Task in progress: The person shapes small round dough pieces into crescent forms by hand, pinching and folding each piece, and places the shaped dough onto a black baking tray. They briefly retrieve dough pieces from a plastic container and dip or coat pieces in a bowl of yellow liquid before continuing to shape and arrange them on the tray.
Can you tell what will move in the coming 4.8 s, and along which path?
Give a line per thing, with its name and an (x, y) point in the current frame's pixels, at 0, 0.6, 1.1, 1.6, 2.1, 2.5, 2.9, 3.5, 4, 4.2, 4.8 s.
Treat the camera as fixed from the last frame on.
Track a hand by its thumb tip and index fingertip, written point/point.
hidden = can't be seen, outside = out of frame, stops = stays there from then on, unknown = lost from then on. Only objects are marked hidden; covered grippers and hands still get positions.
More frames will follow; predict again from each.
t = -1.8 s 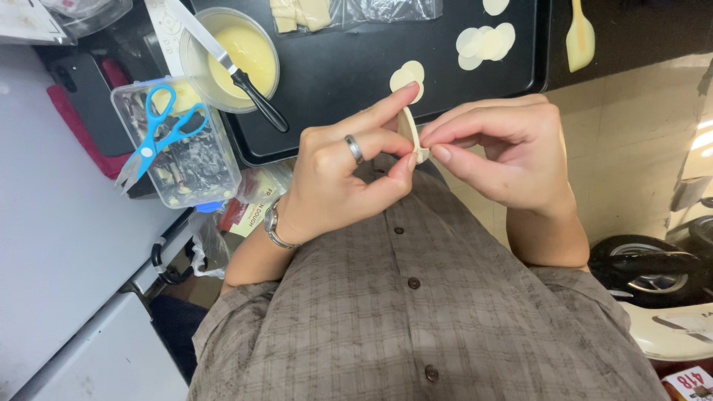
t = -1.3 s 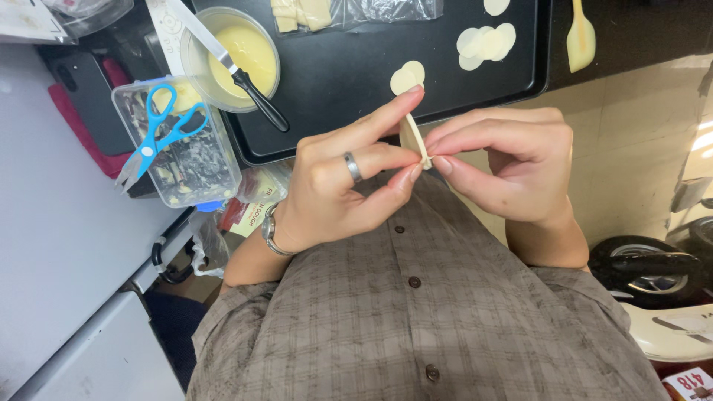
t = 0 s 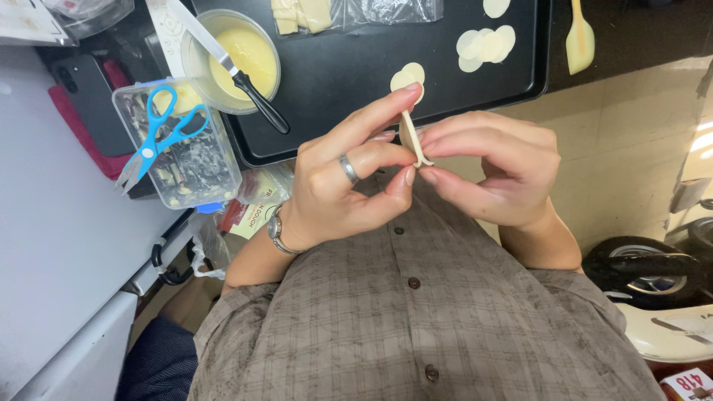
thin stack of round dough wrappers: (411, 138) (384, 118) (435, 104) (425, 130) (422, 130) (420, 127) (421, 132) (420, 131) (412, 123) (418, 119) (397, 124)
single round dough wrapper: hidden (498, 33) (466, 48) stops
translucent round dough wrapper: hidden hidden hidden hidden hidden hidden hidden hidden hidden (425, 138) (486, 42)
left hand: (412, 165)/(410, 153) (380, 126)/(372, 137) (425, 138)/(426, 122) (417, 167)/(418, 151) (418, 165)/(414, 154) (416, 161)/(408, 153) (418, 161)/(410, 154) (418, 162)/(410, 154) (410, 152)/(401, 145) (409, 148)/(405, 140) (383, 137)/(381, 142)
right hand: (422, 162)/(432, 142) (522, 30)/(526, 26) (440, 134)/(447, 122) (433, 155)/(440, 143) (438, 153)/(439, 144) (435, 153)/(436, 144) (435, 155)/(435, 144) (436, 157)/(435, 143) (430, 145)/(431, 137) (430, 135)/(433, 121) (502, 31)/(505, 29)

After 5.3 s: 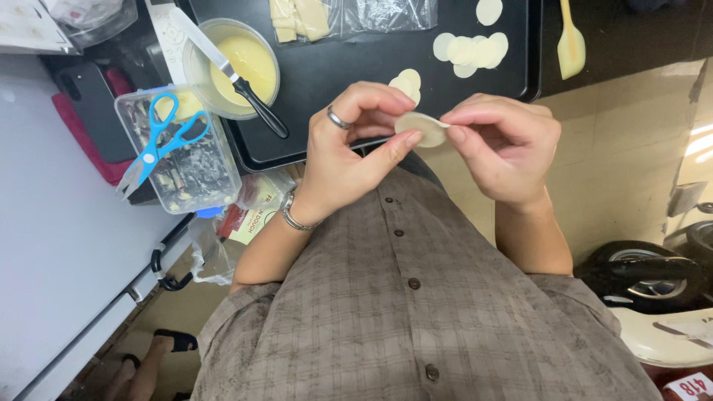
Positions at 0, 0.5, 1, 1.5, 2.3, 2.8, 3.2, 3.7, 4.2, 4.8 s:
thin stack of round dough wrappers: (420, 129) (428, 107) (428, 116) (424, 117) (423, 127) (422, 128) (419, 124) (411, 122) (351, 86) (372, 91)
translucent round dough wrapper: hidden hidden hidden hidden hidden hidden hidden (412, 133) (399, 84) (400, 104)
left hand: (414, 133)/(400, 112) (404, 137)/(415, 121) (417, 150)/(417, 139) (416, 149)/(413, 138) (415, 148)/(411, 136) (411, 149)/(412, 137) (410, 151)/(406, 137) (392, 129)/(392, 121) (338, 85)/(344, 77) (380, 100)/(382, 93)
right hand: (443, 125)/(446, 119) (419, 132)/(432, 121) (431, 142)/(439, 131) (429, 140)/(433, 131) (435, 141)/(431, 132) (430, 143)/(429, 134) (429, 140)/(428, 133) (428, 124)/(432, 125) (417, 80)/(413, 82) (410, 97)/(411, 84)

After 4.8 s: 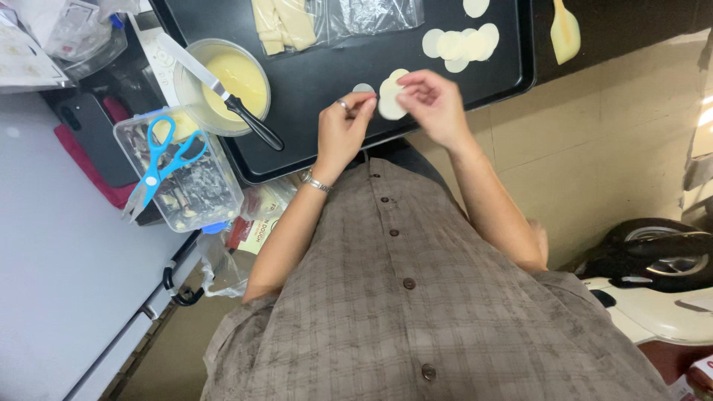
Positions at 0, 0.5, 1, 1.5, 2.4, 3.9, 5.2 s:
thin stack of round dough wrappers: (363, 95) (371, 102) (345, 109) (340, 96) (349, 97) stops
pile of overlapping dough rounds: (469, 46) (469, 46) (466, 43) (465, 32) outside outside outside
translucent round dough wrapper: (433, 42) (433, 42) (433, 42) (437, 37) (449, 11) hidden hidden
translucent round dough wrapper: (392, 106) (437, 62) (437, 62) hidden hidden hidden hidden
single round dough wrapper: (476, 6) (476, 6) (476, 6) (476, 6) outside hidden hidden
thick stack of round dough wrappers: (391, 88) (391, 88) (391, 88) (391, 88) (391, 88) (394, 78) (496, 98)
clear plastic zip bag: (373, 17) (373, 17) (373, 17) (373, 17) outside (387, 13) (387, 13)
left hand: (371, 104)/(372, 97) (371, 104)/(367, 100) (343, 113)/(341, 103) (343, 101)/(333, 87) outside (408, 84)/(389, 62) (523, 131)/(512, 125)
right hand: (401, 98)/(401, 85) (403, 95)/(403, 80) (443, 59)/(503, 19) (436, 62)/(448, 28) (477, 11)/outside (412, 88)/(407, 53) (537, 117)/(542, 107)

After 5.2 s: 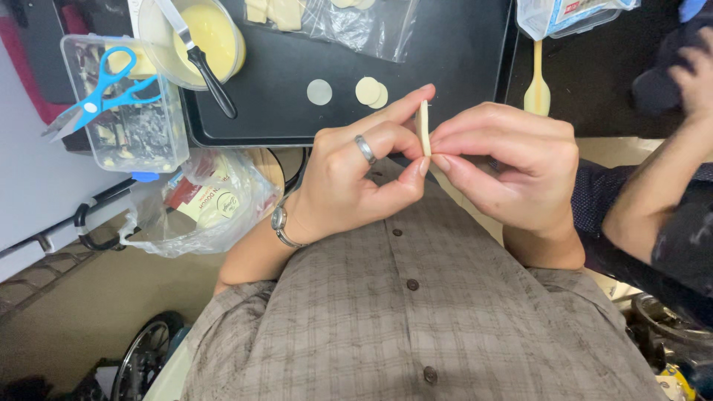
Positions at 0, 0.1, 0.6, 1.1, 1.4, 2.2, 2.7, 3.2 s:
thick stack of round dough wrappers: (424, 128) (425, 130) (422, 134) (418, 134) (417, 134) (413, 141) (399, 125) (417, 111)
thin round dough wrapper: hidden hidden hidden hidden hidden (422, 152) (438, 107) (464, 85)
left hand: (421, 161)/(410, 152) (421, 162)/(411, 150) (415, 165)/(405, 154) (415, 164)/(399, 155) (410, 164)/(397, 156) (403, 161)/(397, 154) (382, 134)/(373, 141) (413, 132)/(413, 117)
right hand: (437, 153)/(439, 143) (437, 154)/(439, 144) (432, 158)/(433, 146) (431, 159)/(429, 148) (431, 156)/(429, 147) (432, 144)/(435, 138) (457, 102)/(454, 100) (444, 124)/(448, 110)

